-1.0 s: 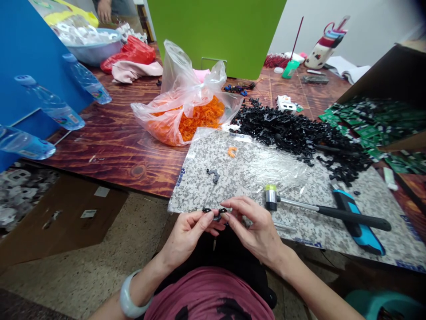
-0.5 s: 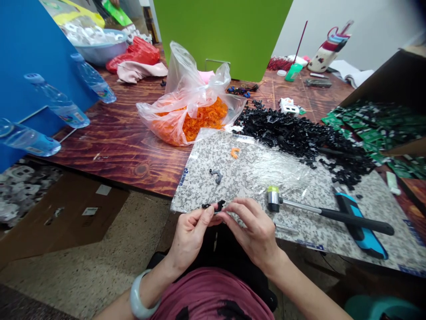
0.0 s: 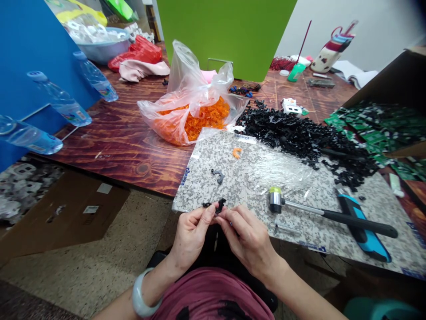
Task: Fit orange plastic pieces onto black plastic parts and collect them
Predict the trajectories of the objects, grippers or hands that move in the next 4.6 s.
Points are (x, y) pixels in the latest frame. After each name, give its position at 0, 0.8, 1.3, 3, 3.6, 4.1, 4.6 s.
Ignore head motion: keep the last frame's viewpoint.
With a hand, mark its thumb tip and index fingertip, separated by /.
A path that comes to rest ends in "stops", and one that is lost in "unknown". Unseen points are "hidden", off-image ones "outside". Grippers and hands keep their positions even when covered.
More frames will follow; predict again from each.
black plastic part: (217, 205) (217, 207) (215, 212) (203, 218) (207, 215) (211, 212) (214, 208)
left hand: (216, 209)/(224, 218) (214, 209)/(221, 221) (215, 216)/(216, 233) (213, 222)/(206, 240) unknown

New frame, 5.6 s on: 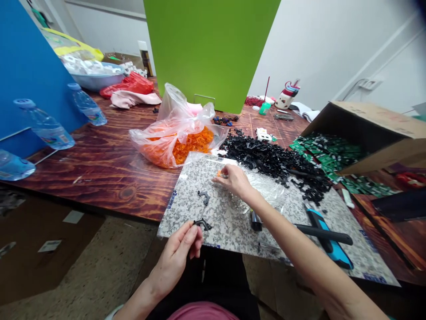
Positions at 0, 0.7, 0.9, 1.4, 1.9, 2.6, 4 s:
black plastic part: (202, 224) (202, 221) (203, 223) (204, 227) (204, 230) (209, 235) (211, 250)
orange plastic piece: (220, 174) (213, 223) (205, 234) (205, 233) (205, 232) (209, 238) (209, 253)
left hand: (199, 226)/(203, 240) (198, 223)/(205, 234) (199, 227)/(207, 242) (201, 232)/(211, 250) (210, 237)/(209, 253) (212, 244)/(211, 260) (213, 260)/(213, 280)
right hand: (214, 178)/(221, 174) (221, 222)/(217, 219) (216, 229)/(210, 226) (217, 231)/(209, 227) (216, 236)/(208, 226) (217, 240)/(210, 233) (215, 252)/(212, 257)

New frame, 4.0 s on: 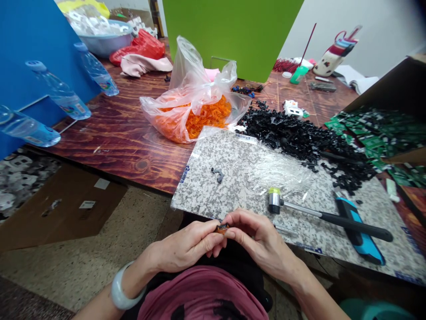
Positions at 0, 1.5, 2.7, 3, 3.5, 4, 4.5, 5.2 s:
black plastic part: (222, 226) (224, 231) (227, 234) (227, 236) (230, 236) (233, 240) (230, 242) (227, 245)
orange plastic piece: (222, 230) (225, 236) (227, 238) (227, 240) (230, 241) (233, 245) (230, 247) (227, 248)
left hand: (224, 235)/(223, 253) (226, 240)/(221, 259) (228, 243)/(221, 257) (229, 244)/(222, 258) (231, 243)/(225, 262) (233, 248)/(225, 264) (233, 251)/(220, 265) (229, 255)/(217, 269)
right hand: (227, 229)/(223, 232) (232, 236)/(230, 238) (234, 239)/(233, 242) (232, 241)/(232, 242) (235, 242)/(232, 243) (236, 246)/(237, 249) (233, 247)/(235, 250) (229, 251)/(231, 252)

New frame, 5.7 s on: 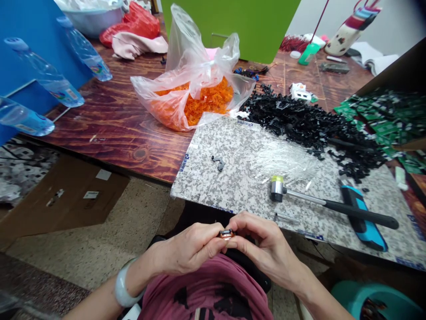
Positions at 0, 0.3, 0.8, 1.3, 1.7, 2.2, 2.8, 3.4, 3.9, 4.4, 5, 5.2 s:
black plastic part: (226, 232) (225, 230) (221, 214) (204, 197) (207, 186) (203, 178) (202, 180) (216, 195) (218, 198) (221, 199) (226, 209) (226, 210)
orange plastic piece: (226, 236) (226, 234) (231, 218) (231, 187) stops
orange plastic piece: hidden hidden hidden hidden hidden hidden (216, 175) (218, 201) (221, 200) (224, 202) (227, 213) (226, 214)
left hand: (226, 240)/(217, 255) (224, 239)/(218, 255) (219, 220)/(220, 238) (198, 195)/(204, 211) (198, 182)/(207, 200) (194, 172)/(203, 190) (189, 175)/(209, 191) (207, 198)/(220, 218) (222, 208)/(222, 221) (222, 209)/(222, 223) (223, 220)/(223, 234) (222, 221)/(222, 235)
right hand: (228, 241)/(229, 239) (228, 235)/(226, 235) (233, 215)/(225, 213) (237, 185)/(231, 181) (229, 111)/(227, 114) (215, 98)/(216, 98) (224, 169)/(222, 168) (230, 200)/(225, 197) (233, 203)/(229, 200) (233, 205)/(230, 203) (231, 214)/(227, 212) (232, 215)/(228, 216)

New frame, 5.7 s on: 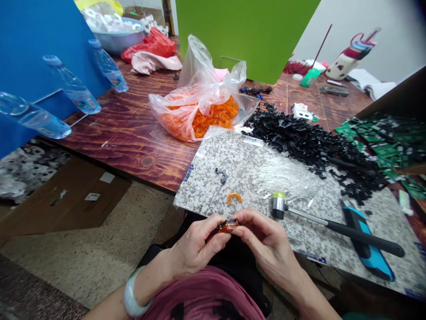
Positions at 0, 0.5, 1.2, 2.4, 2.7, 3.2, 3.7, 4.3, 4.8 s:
black plastic part: (228, 223) (226, 226) (206, 221) (205, 218) (209, 228) (214, 233) (207, 218) (207, 218) (208, 228)
orange plastic piece: (229, 228) (230, 229) (209, 220) (208, 217) (212, 227) (217, 234) (210, 218) (210, 218) (211, 228)
black-handled mallet: (335, 227) (335, 227) (333, 227) (259, 232) (302, 232) (312, 232) (282, 238) (284, 245) (300, 226)
left hand: (228, 234)/(229, 239) (227, 237)/(230, 239) (204, 223)/(207, 235) (204, 219)/(205, 231) (208, 233)/(208, 246) (210, 241)/(218, 234) (206, 220)/(206, 233) (206, 220)/(204, 232) (209, 233)/(209, 241)
right hand: (236, 228)/(231, 228) (236, 230)/(231, 226) (298, 218)/(296, 211) (237, 223)/(229, 213) (272, 222)/(266, 213) (278, 224)/(272, 214) (263, 232)/(254, 220) (257, 237)/(245, 222) (271, 226)/(262, 218)

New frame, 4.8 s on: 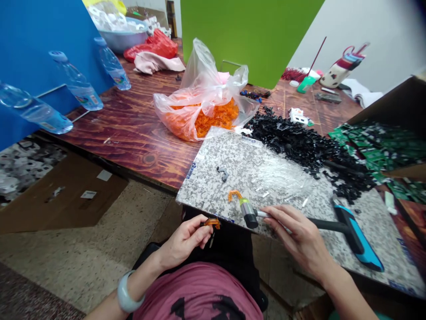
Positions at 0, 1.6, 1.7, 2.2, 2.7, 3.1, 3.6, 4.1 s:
black plastic part: hidden hidden hidden hidden (324, 164) (242, 209) (223, 208) (226, 208)
left hand: (212, 226)/(211, 234) (230, 246)/(235, 240) (226, 243)/(231, 240) (219, 244)/(226, 241) unknown
right hand: (271, 220)/(262, 213) outside outside (321, 162)/(323, 159) (329, 156)/(326, 161) (255, 213)/(254, 216) (280, 179)/(274, 177) (283, 179)/(278, 179)

